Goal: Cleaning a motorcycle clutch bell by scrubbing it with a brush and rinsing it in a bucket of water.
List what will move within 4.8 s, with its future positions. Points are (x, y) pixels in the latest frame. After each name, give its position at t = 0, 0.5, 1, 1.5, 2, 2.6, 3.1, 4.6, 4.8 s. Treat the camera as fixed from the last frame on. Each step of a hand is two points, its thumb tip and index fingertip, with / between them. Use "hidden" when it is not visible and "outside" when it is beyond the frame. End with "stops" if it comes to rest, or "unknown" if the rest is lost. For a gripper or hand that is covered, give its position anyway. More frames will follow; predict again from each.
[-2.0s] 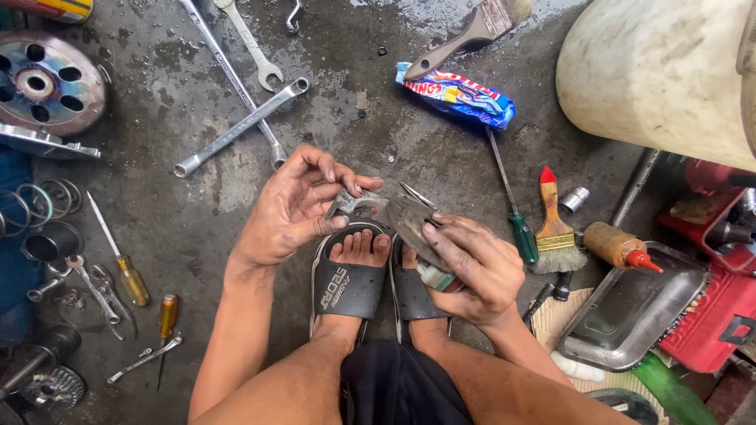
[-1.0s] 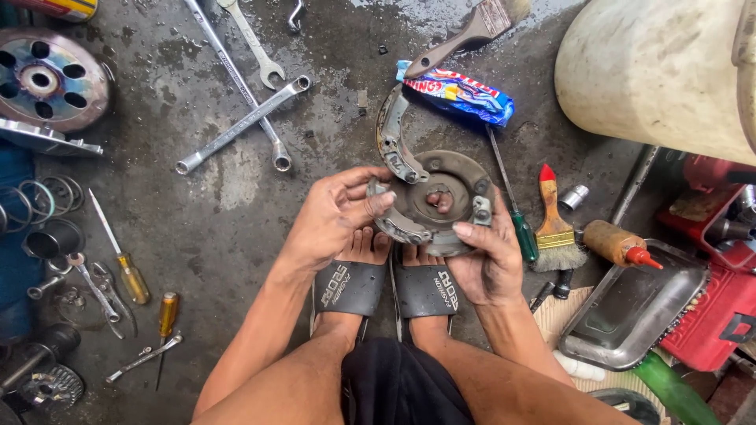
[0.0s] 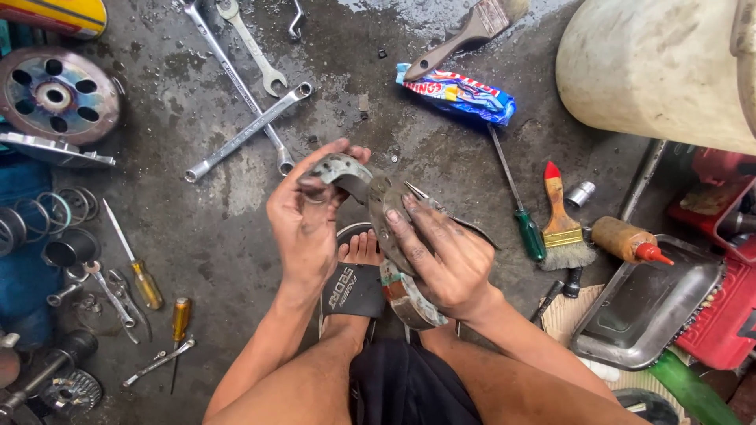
round metal clutch plate: (387, 218) (399, 225) (399, 214) (452, 184) (411, 213) (404, 259) (404, 242) (386, 207) (398, 228)
curved metal clutch shoe: (411, 301) (441, 289) (438, 279) (534, 220) (476, 178) (476, 247) (467, 241) (436, 225) (452, 242)
curved metal clutch shoe: (340, 171) (348, 173) (355, 166) (422, 104) (366, 160) (361, 211) (360, 204) (346, 162) (375, 188)
curved metal clutch shoe: hidden hidden hidden (388, 235) (374, 249) (357, 307) (361, 280) (364, 255) (363, 255)
left hand: (326, 184)/(345, 142) (285, 148)/(346, 161) (306, 153)/(357, 143) (359, 182)/(392, 184) (391, 215)/(408, 199) (377, 301)/(409, 239) (425, 251)/(396, 224) (419, 201)/(379, 199) (418, 234)/(387, 212)
right hand: (404, 238)/(384, 215) (424, 264)/(411, 216) (412, 240)/(413, 216) (471, 197)/(459, 174) (435, 245)/(424, 211) (466, 255)/(472, 242) (451, 253)/(460, 240) (439, 218)/(442, 251) (433, 254)/(455, 260)

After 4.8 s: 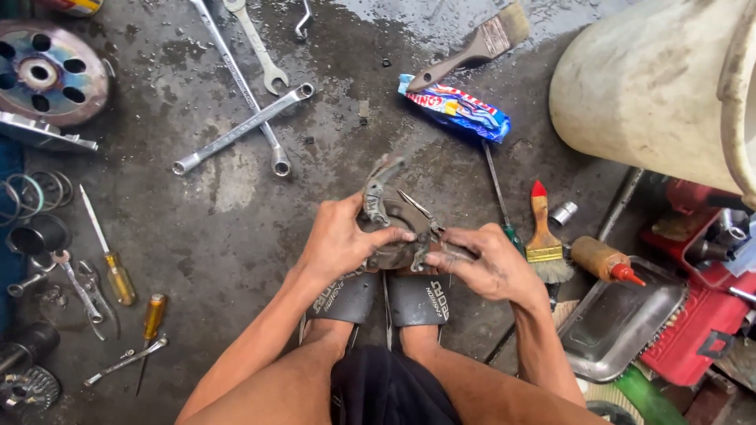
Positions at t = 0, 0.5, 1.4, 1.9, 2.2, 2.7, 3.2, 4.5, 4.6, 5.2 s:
round metal clutch plate: (396, 234) (385, 215) (370, 181) (359, 207) (368, 219) (364, 277) (365, 217) (369, 210) (361, 222) (372, 206)
curved metal clutch shoe: (449, 249) (432, 241) (427, 231) (408, 182) stops
curved metal clutch shoe: (374, 192) (352, 169) (341, 142) (328, 153) (347, 172) (399, 243) (410, 226) (405, 221) (397, 242) (411, 216)
curved metal clutch shoe: (360, 259) (357, 259) (338, 254) (328, 251) (331, 261) (296, 231) (337, 150) (348, 147) (369, 162) (360, 145)
left hand: (416, 240)/(385, 218) (415, 213)/(377, 203) (396, 179)/(364, 169) (374, 203)/(343, 190) (376, 218)/(350, 196) (375, 278)/(368, 244) (347, 175)/(309, 153) (375, 179)/(360, 174) (380, 200)/(366, 184) (377, 175)/(361, 179)
right hand: (429, 261)/(450, 267) (429, 224)/(440, 246) (427, 233)/(440, 207) (405, 189)/(422, 179) (407, 185)/(419, 169) (391, 247)/(415, 258) (420, 216)/(423, 243) (410, 222)/(417, 255) (395, 243)/(416, 272) (421, 212)/(427, 240)

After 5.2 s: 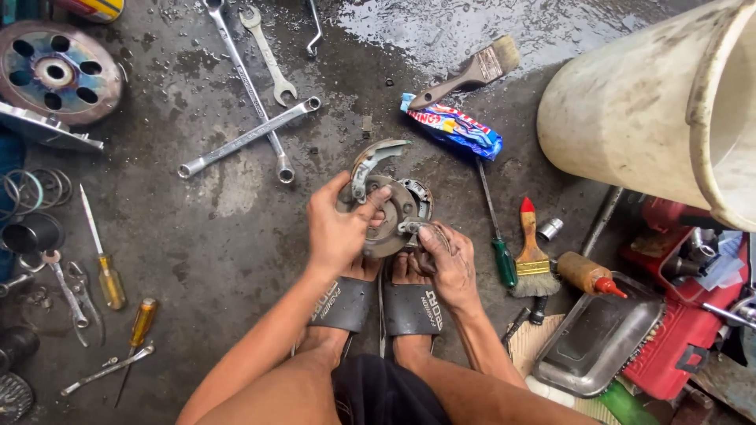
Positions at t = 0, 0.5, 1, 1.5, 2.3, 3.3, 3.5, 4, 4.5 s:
round metal clutch plate: (380, 217) (362, 224) (384, 215) (378, 222) (374, 218) (375, 228) (377, 217) (373, 241) (326, 218)
curved metal clutch shoe: (417, 228) (406, 243) (413, 230) (414, 243) (410, 238) (403, 248) (414, 234) (408, 259) (421, 209)
curved metal clutch shoe: (372, 159) (392, 182) (395, 180) (396, 190) (390, 189) (386, 203) (381, 186) (392, 211) (325, 178)
left hand: (387, 188)/(371, 191) (383, 203)/(370, 189) (394, 191)/(379, 186) (401, 201)/(383, 193) (389, 196)/(377, 188) (388, 210)/(374, 200) (382, 192)/(368, 190) (393, 222)/(380, 207) (330, 188)/(316, 187)
right hand: (427, 225)/(431, 251) (402, 240)/(416, 270) (426, 215)/(418, 253) (421, 227)/(433, 254) (414, 221)/(427, 250) (409, 234)/(417, 262) (422, 208)/(424, 236) (410, 245)/(425, 272) (416, 200)/(422, 218)

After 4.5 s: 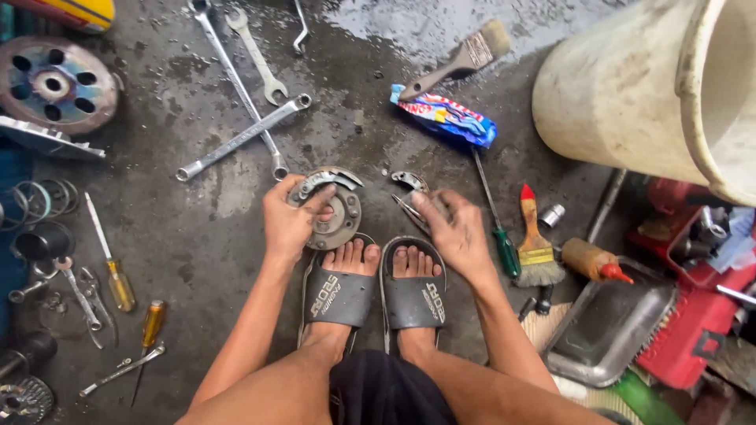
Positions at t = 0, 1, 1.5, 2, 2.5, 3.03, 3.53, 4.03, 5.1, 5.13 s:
curved metal clutch shoe: (423, 208) (418, 190) stops
curved metal clutch shoe: (327, 178) (340, 188) stops
small black rubber damper: (378, 71) (355, 113) (345, 131) (257, 206) (160, 317) outside outside outside hidden hidden
left hand: (332, 187)/(319, 188) (308, 162)/(316, 151) (308, 155)/(313, 146) (284, 178)/(267, 154) (210, 291)/(196, 304) (206, 321)/(194, 311) (184, 387)/(168, 391) (155, 376)/(164, 357) (78, 400)/(73, 395) (78, 403)/(71, 399)
right hand: (417, 199)/(423, 216) (390, 90)/(398, 88) (367, 141)/(367, 138) (303, 178)/(308, 171) (251, 270)/(253, 263) (213, 326)/(209, 316) (204, 364)/(198, 361) (134, 403)/(131, 402) (180, 402)/(178, 384) (182, 401)/(180, 383)

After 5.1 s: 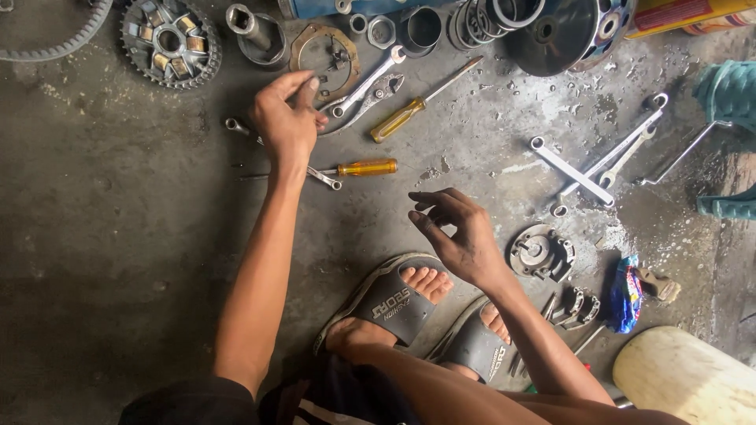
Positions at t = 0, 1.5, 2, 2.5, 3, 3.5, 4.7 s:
round metal clutch plate: (535, 251) (535, 251) (613, 274) (599, 305) (589, 283) (578, 280) (577, 304)
curved metal clutch shoe: (563, 255) (563, 255) (614, 297) (606, 344) (625, 373) (578, 345) (563, 307)
left hand: (312, 86)/(309, 75) (503, 247)/(500, 223) (637, 278)/(622, 265) (633, 311)/(619, 297) (606, 264)/(597, 258) (600, 282)/(591, 273) (609, 298)/(609, 289)
right hand: (415, 218)/(412, 203) (557, 291)/(565, 286) (577, 298)/(579, 295) (624, 346)/(607, 351) (620, 389)/(621, 382) (580, 336)/(584, 343) (567, 321)/(583, 322)

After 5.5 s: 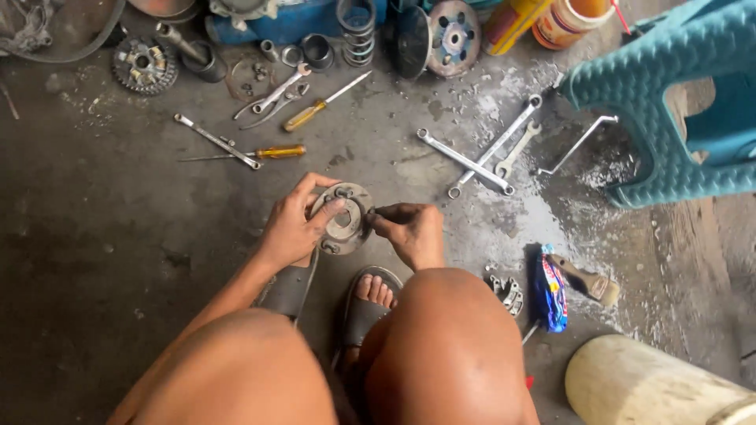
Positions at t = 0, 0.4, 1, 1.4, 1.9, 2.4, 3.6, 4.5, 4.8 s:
round metal clutch plate: (343, 218) (339, 191) (360, 180) (373, 170) (372, 157) (367, 153) (368, 155) (366, 143) (366, 143)
left hand: (343, 205)/(341, 189) (325, 185)/(323, 167) (339, 174)/(336, 168) (358, 164)/(347, 159) (356, 159)/(350, 148) (348, 162)/(345, 141) (354, 157)/(348, 148) (303, 53)/(303, 39) (306, 80)/(302, 64)
right hand: (379, 221)/(384, 212) (371, 193)/(383, 182) (378, 169)/(390, 156) (393, 166)/(400, 156) (394, 145)/(398, 140) (389, 145)/(394, 141) (391, 147)/(397, 145) (328, 53)/(322, 44) (342, 54)/(341, 46)

